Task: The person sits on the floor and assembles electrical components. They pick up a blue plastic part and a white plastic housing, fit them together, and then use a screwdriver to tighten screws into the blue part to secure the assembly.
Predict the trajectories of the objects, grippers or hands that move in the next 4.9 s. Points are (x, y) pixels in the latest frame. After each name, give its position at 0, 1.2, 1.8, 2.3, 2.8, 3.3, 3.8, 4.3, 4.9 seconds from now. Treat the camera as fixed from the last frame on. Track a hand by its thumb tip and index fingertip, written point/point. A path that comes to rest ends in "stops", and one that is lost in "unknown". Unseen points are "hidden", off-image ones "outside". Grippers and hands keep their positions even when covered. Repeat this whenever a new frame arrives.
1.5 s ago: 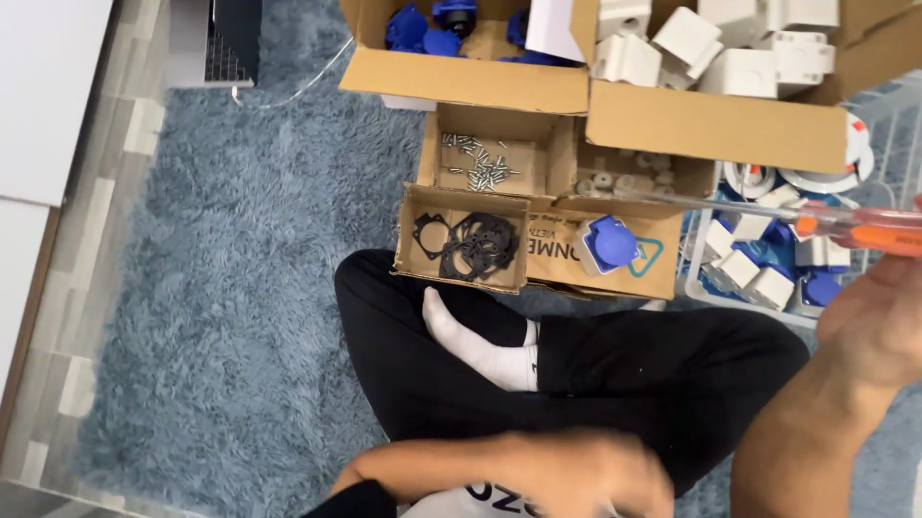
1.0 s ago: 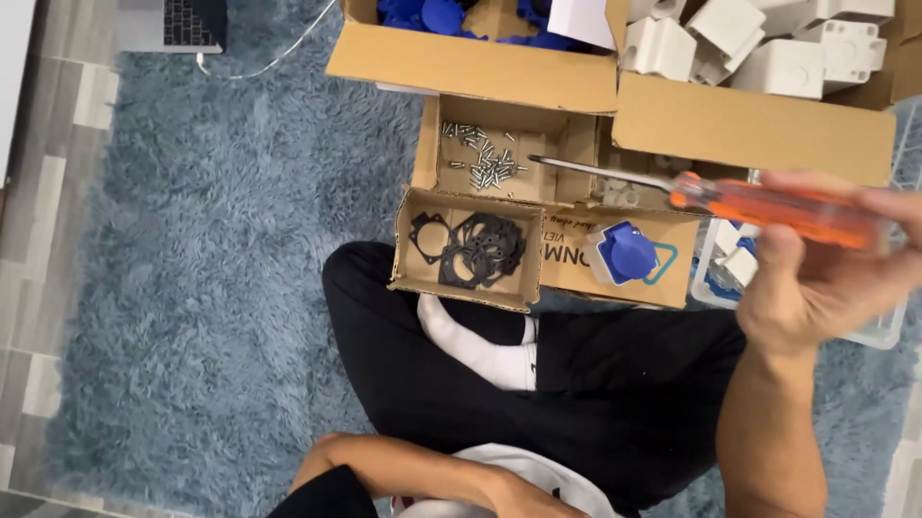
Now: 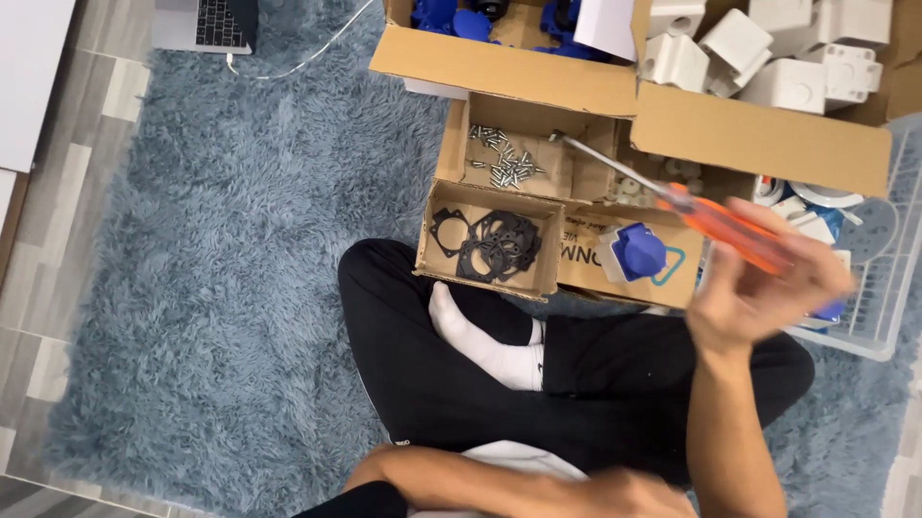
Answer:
orange-handled screwdriver: (681, 201) (686, 402) (682, 399) (688, 404) (785, 458) (907, 405) (891, 327) (852, 305) (821, 259)
blue socket with white housing: (634, 253) (634, 253) (634, 253) (634, 253) (634, 253) (630, 257) (621, 273) stops
small silver screw: (556, 137) (522, 364) (521, 367) (534, 371) (611, 424) (748, 387) (762, 343) (759, 336) (732, 317)
left hand: outside (520, 370)/(526, 365) (514, 367)/(525, 368) (526, 373)/(532, 373) (616, 397)/(626, 375) (636, 294)/(658, 255) (658, 308)/(638, 266) (652, 309)/(651, 257) (658, 316)/(651, 252)
right hand: (736, 238)/(795, 249) (766, 440)/(806, 429) (763, 432)/(799, 420) (763, 438)/(809, 427) (875, 490)/outside outside outside (879, 295)/outside (778, 233)/(897, 197)

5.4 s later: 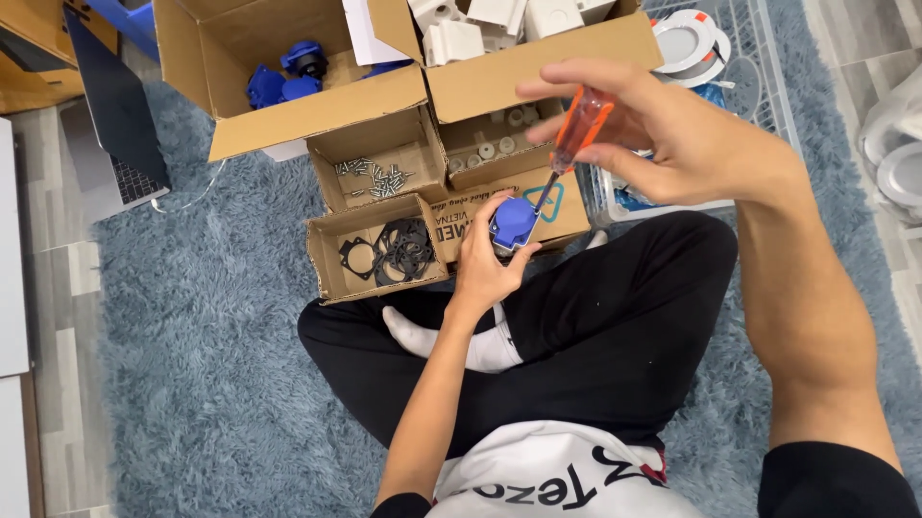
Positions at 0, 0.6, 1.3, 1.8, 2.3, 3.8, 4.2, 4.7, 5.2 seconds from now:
right hand: (587, 147)/(546, 77) (521, 147)/(567, 80) (540, 160)/(546, 92) (552, 156)/(547, 76) (545, 156)/(547, 87) (534, 160)/(554, 104) (575, 166)/(558, 86) (514, 162)/(572, 101) (578, 165)/(552, 95)

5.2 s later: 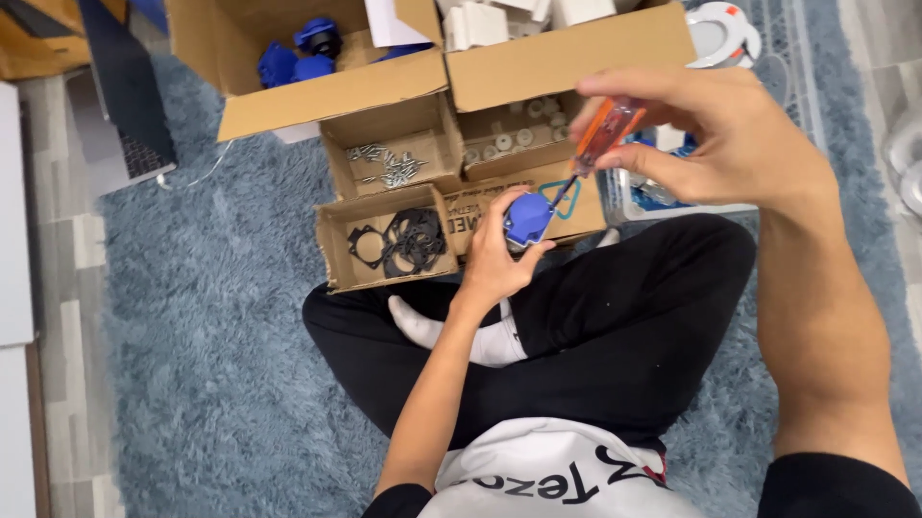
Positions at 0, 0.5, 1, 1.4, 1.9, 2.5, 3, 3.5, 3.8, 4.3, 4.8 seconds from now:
orange-handled screwdriver: (583, 165) (573, 168) (584, 132) (441, 118) (489, 121) (560, 170) (624, 257) (620, 265) (657, 262) (656, 225) (613, 190)
small silver screw: hidden hidden hidden (365, 128) (376, 122) (400, 148) (427, 281) (440, 293) (496, 315) (515, 282) (542, 240)
left hand: (554, 242)/(524, 191) (551, 243)/(518, 191) (557, 242)/(521, 195) (530, 223)/(513, 185) (548, 232)/(513, 184) (503, 329)/(471, 274) (429, 298)/(414, 270) (437, 298)/(439, 284) (485, 315)/(495, 309) (531, 259)/(535, 203) (549, 251)/(524, 204)
right hand: (605, 161)/(583, 86) (569, 152)/(613, 90) (653, 124)/(651, 94) (474, 118)/(492, 91) (536, 122)/(569, 103) (618, 187)/(672, 171) (725, 253)/(750, 228) (712, 263)/(740, 235) (746, 254)/(781, 203) (702, 199)/(754, 145) (642, 170)/(675, 113)

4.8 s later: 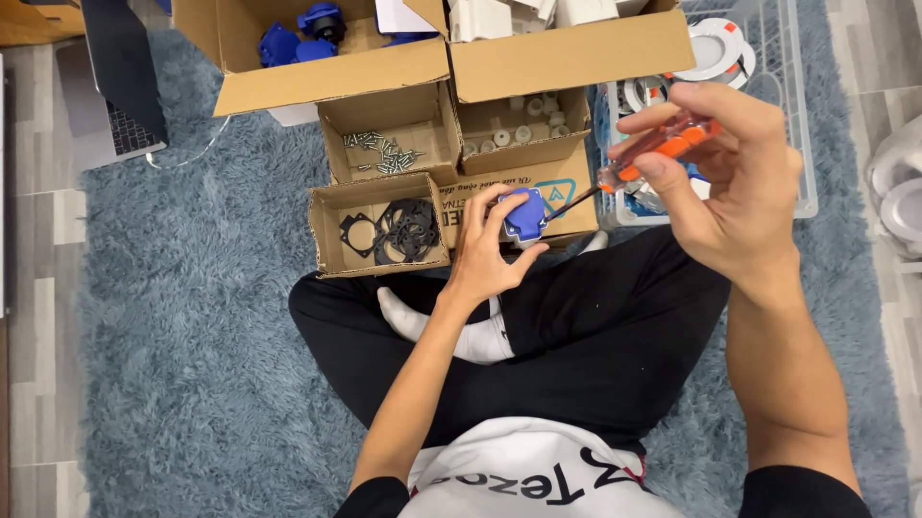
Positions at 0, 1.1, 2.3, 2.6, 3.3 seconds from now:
orange-handled screwdriver: (617, 176) (580, 164) (577, 176) (570, 170) (582, 174)
right hand: (646, 158)/(682, 100) (580, 167)/(580, 81) (616, 173)/(587, 94) (557, 166)/(578, 93) (597, 166)/(581, 104)

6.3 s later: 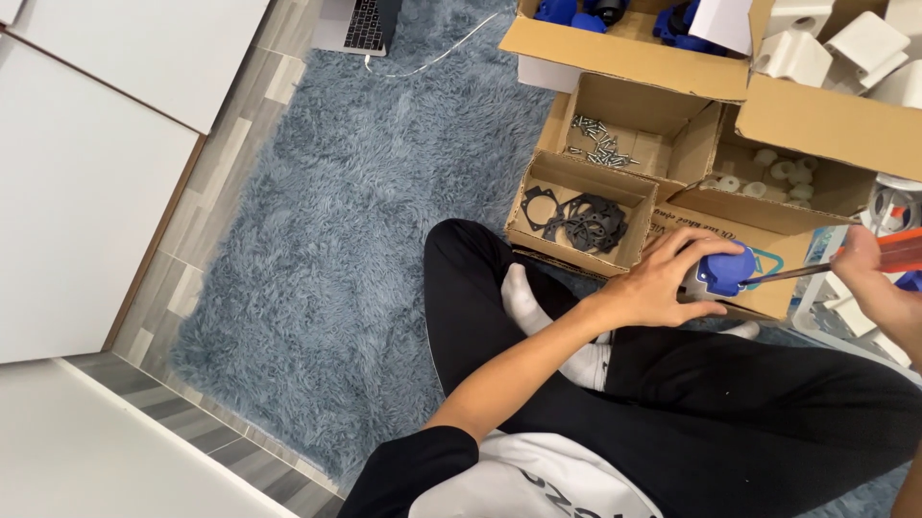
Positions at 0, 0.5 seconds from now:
right hand: (849, 255)/(855, 229) (881, 276)/outside

